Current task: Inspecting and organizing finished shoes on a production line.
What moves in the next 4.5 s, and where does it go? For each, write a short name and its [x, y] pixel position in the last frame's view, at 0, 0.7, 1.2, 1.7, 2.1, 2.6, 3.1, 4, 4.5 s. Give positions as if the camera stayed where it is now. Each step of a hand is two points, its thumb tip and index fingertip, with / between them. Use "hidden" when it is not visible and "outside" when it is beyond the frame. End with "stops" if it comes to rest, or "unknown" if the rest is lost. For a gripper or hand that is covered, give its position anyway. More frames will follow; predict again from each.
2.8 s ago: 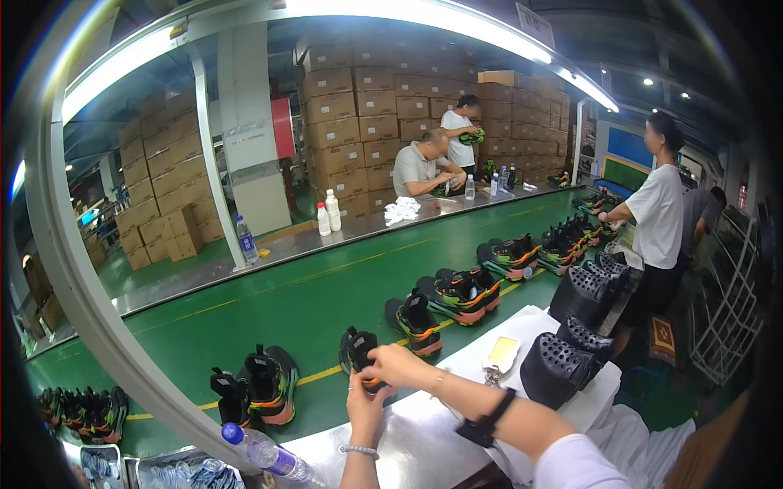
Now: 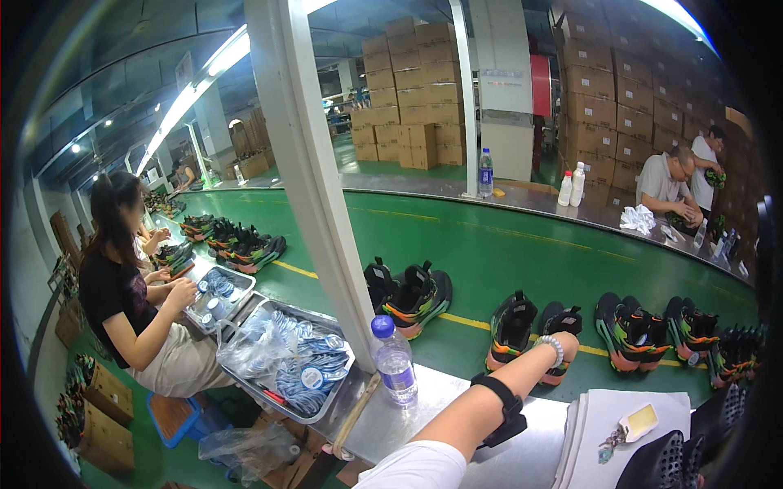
black sneaker with orange and green sole: [557, 335] [545, 339] [517, 337] [523, 342] [504, 338] [491, 327] [501, 328] [490, 323] [493, 323]
black perforated plastic shoe insert: hidden hidden hidden hidden [734, 388] [515, 327] hidden hidden hidden
left hand: [563, 354]/[562, 351] [554, 360]/[556, 349] [535, 337]/[535, 338] [529, 370]/[526, 372] [552, 357]/[551, 343] [514, 379]/[506, 355] [502, 375]/[495, 351] [492, 374]/[487, 350] [488, 370]/[482, 345]

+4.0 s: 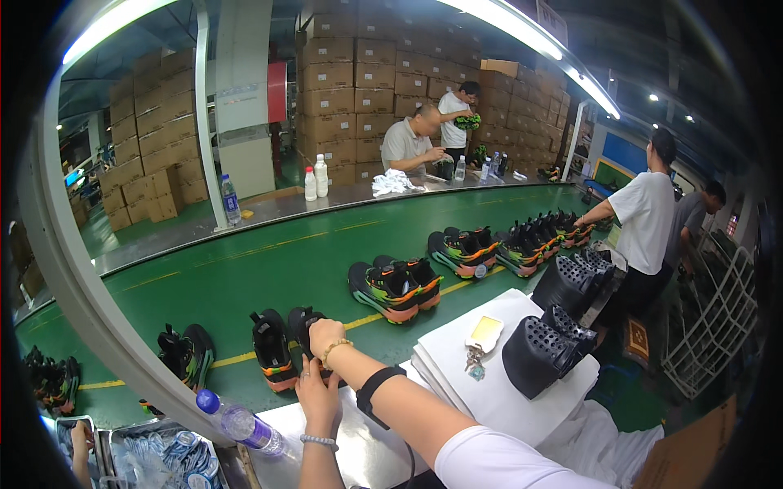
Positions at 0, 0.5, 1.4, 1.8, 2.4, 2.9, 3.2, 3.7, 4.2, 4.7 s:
black sneaker with orange and green sole: [307, 339] [312, 336] [445, 316] stops
left hand: [335, 375]/[317, 359] [330, 374]/[310, 357] [316, 364]/[308, 355] [321, 358]/[334, 354] [303, 357]/[329, 342] [308, 362]/[332, 343] [314, 363]/[339, 349] [314, 355]/[316, 379] [335, 361]/[338, 380] [325, 353]/[326, 382]
right hand: [317, 336]/[319, 337] [311, 336]/[312, 335] [346, 348]/[346, 346] [328, 359]/[322, 363] [325, 371]/[326, 377] [328, 371]/[331, 378] [330, 373]/[328, 378] [331, 355]/[327, 363] [352, 347]/[352, 370] [337, 361]/[354, 382]

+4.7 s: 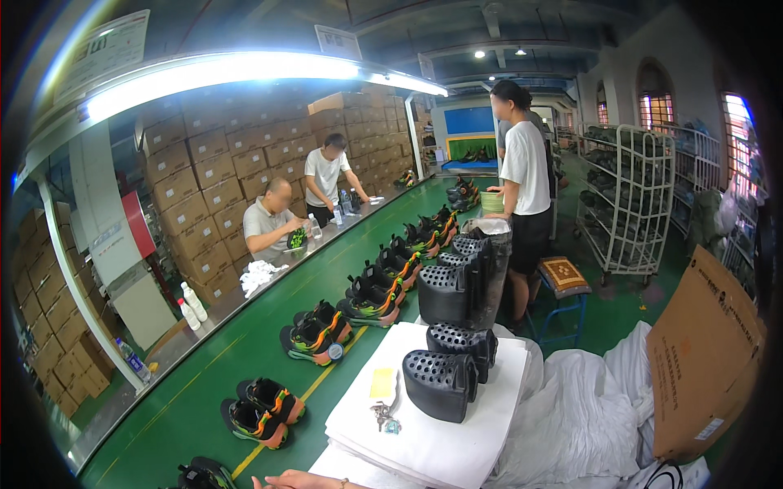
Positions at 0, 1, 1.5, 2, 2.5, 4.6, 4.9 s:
left hand: [251, 476]/outside [263, 478]/outside [253, 480]/outside [272, 477]/[283, 480] [272, 476]/[283, 475] [288, 472]/[301, 477] [289, 471]/[302, 477]
right hand: [269, 476]/[295, 486] [270, 469]/[296, 485] [274, 461]/[296, 479] [278, 459]/[278, 471] [289, 468]/[282, 463] [282, 460]/[284, 461] [282, 459]/[284, 460]

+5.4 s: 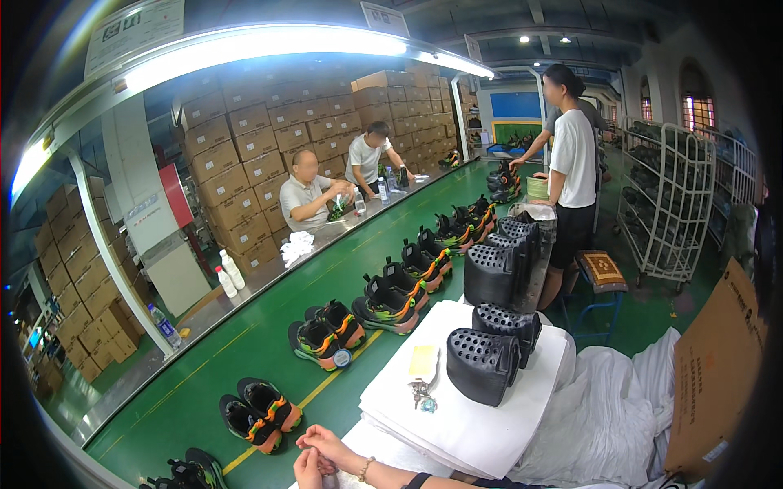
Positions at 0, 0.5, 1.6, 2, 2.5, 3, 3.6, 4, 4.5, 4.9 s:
left hand: [310, 448]/[321, 454] [303, 448]/[304, 441] [305, 449]/[306, 443] [306, 449]/[308, 443] [307, 449]/[311, 445] stops

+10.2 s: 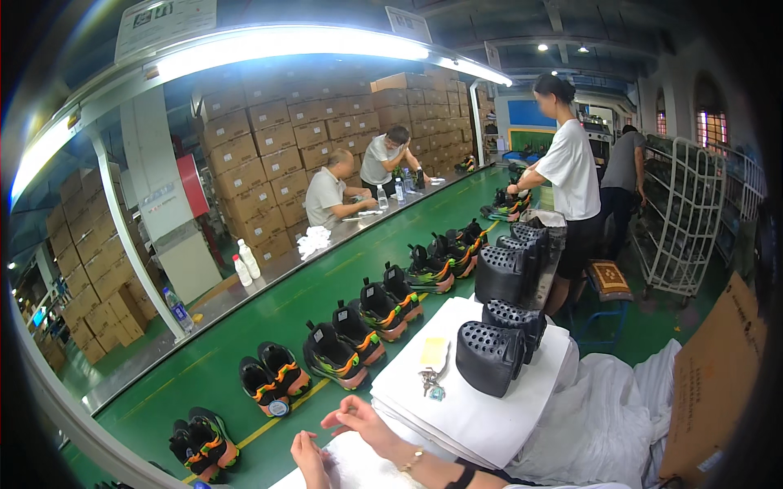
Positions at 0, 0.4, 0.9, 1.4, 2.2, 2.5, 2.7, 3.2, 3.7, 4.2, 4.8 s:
black sneaker with orange and green sole: [333, 357] [333, 357] [333, 357] [333, 357] [292, 389] [330, 388] [333, 387] [335, 384] [335, 381] [326, 383] [323, 383]
black perforated plastic shoe insert: hidden hidden [491, 333] [491, 333] [491, 333] [491, 333] [491, 333] [495, 327] [385, 353] [332, 377] hidden
left hand: [301, 431]/[315, 437] [299, 429]/[313, 442] [307, 430]/[325, 446] [327, 368]/[322, 364] [307, 383]/[303, 383] [341, 385]/[336, 389] [340, 392]/[338, 395] [351, 388]/[350, 392] [338, 410]/[328, 401] [352, 403]/[333, 397] [360, 404]/[341, 396]
right hand: [340, 412]/[343, 412] [477, 355]/[480, 341] [506, 332]/[510, 323] [507, 337]/[511, 328] [512, 345]/[516, 335] [513, 339]/[517, 329] [515, 336]/[520, 322] [512, 336]/[527, 316] [394, 355]/[407, 335] [327, 382]/[335, 369] [326, 388]/[333, 380]

